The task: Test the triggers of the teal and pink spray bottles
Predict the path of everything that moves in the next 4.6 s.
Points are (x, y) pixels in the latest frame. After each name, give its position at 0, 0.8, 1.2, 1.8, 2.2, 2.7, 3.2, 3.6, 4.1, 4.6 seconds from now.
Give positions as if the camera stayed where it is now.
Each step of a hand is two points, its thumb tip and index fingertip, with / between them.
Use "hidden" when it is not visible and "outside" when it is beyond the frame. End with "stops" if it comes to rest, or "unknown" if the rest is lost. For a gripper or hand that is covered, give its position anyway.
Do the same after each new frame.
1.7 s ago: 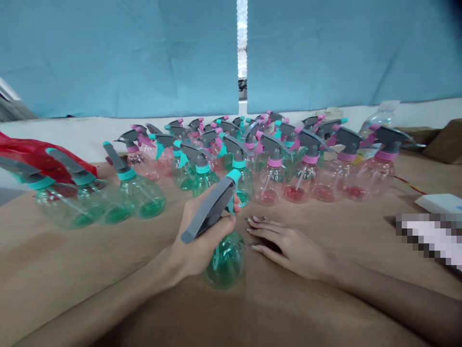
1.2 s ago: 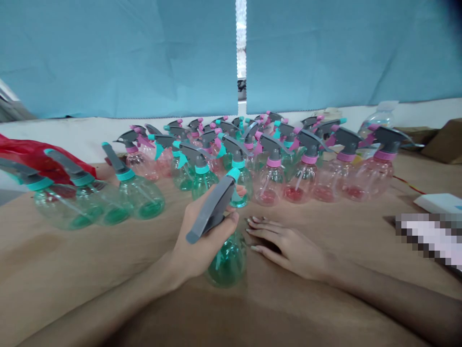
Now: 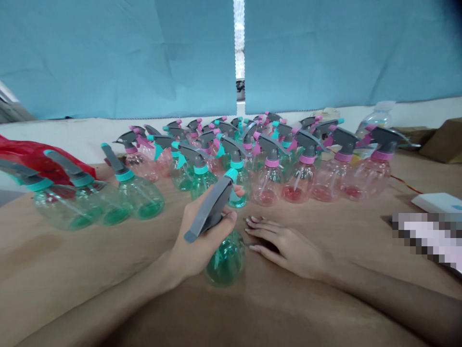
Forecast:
teal spray bottle with grey head: (221, 235) (216, 240) (220, 238) (216, 237) (176, 241) (150, 223) (168, 196) (170, 187) (170, 183) (170, 183)
left hand: (234, 213)/(240, 193) (232, 216)/(233, 212) (234, 213)/(241, 192) (231, 212)/(231, 195) (194, 213)/(177, 199) (136, 235)/(113, 204) (143, 250)/(146, 239) (145, 250)/(148, 243) (145, 249)/(149, 242) (148, 254)/(152, 245)
right hand: (256, 250)/(243, 232) (256, 250)/(243, 233) (255, 250)/(244, 234) (252, 256)/(242, 230) (171, 277)/(196, 228) (144, 242)/(165, 210) (165, 212)/(177, 190) (168, 202)/(178, 179) (190, 199)/(191, 190) (188, 193)/(211, 167)

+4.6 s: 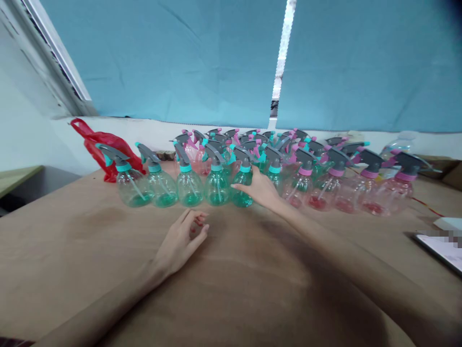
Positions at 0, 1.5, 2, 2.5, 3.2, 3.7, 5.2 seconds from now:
teal spray bottle with grey head: (243, 178) (268, 215) (274, 211) (276, 211) (275, 211) (275, 211) hidden
left hand: (206, 226)/(207, 220) (275, 198)/(277, 184) (284, 197)/(281, 197) (288, 196)/(287, 187) (289, 196)/(292, 181) (287, 195)/(291, 181) unknown
right hand: (234, 184)/(251, 167) (297, 258)/(282, 220) unknown

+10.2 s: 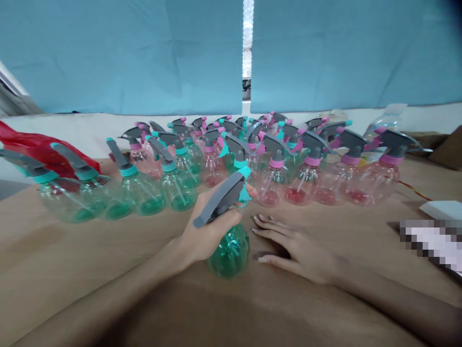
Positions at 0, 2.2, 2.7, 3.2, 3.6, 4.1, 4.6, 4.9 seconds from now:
teal spray bottle with grey head: (226, 229) (226, 229) (222, 229) (218, 229) (215, 229) (205, 221) (207, 186) (207, 181)

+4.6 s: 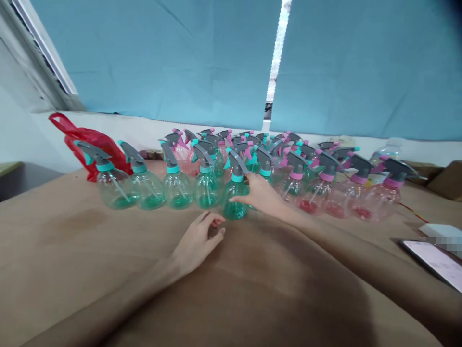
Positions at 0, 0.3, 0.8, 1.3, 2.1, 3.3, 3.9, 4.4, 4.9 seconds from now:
teal spray bottle with grey head: (263, 180) (263, 180) (263, 180) (261, 179) (262, 185) (264, 191) (267, 233) (264, 232) hidden
left hand: (221, 229)/(224, 226) (224, 231)/(229, 230) (231, 226)/(234, 226) (249, 221)/(249, 220) (247, 213)/(247, 202) (253, 210)/(250, 202) (290, 214)/(284, 190) (279, 217)/(286, 211) unknown
right hand: (231, 200)/(240, 178) (231, 195)/(239, 173) (258, 188)/(260, 181) (256, 183)/(270, 172) (258, 191)/(270, 177) (261, 200)/(272, 184) (249, 285)/(270, 225) (282, 260)/(279, 223) (289, 253)/(280, 226)

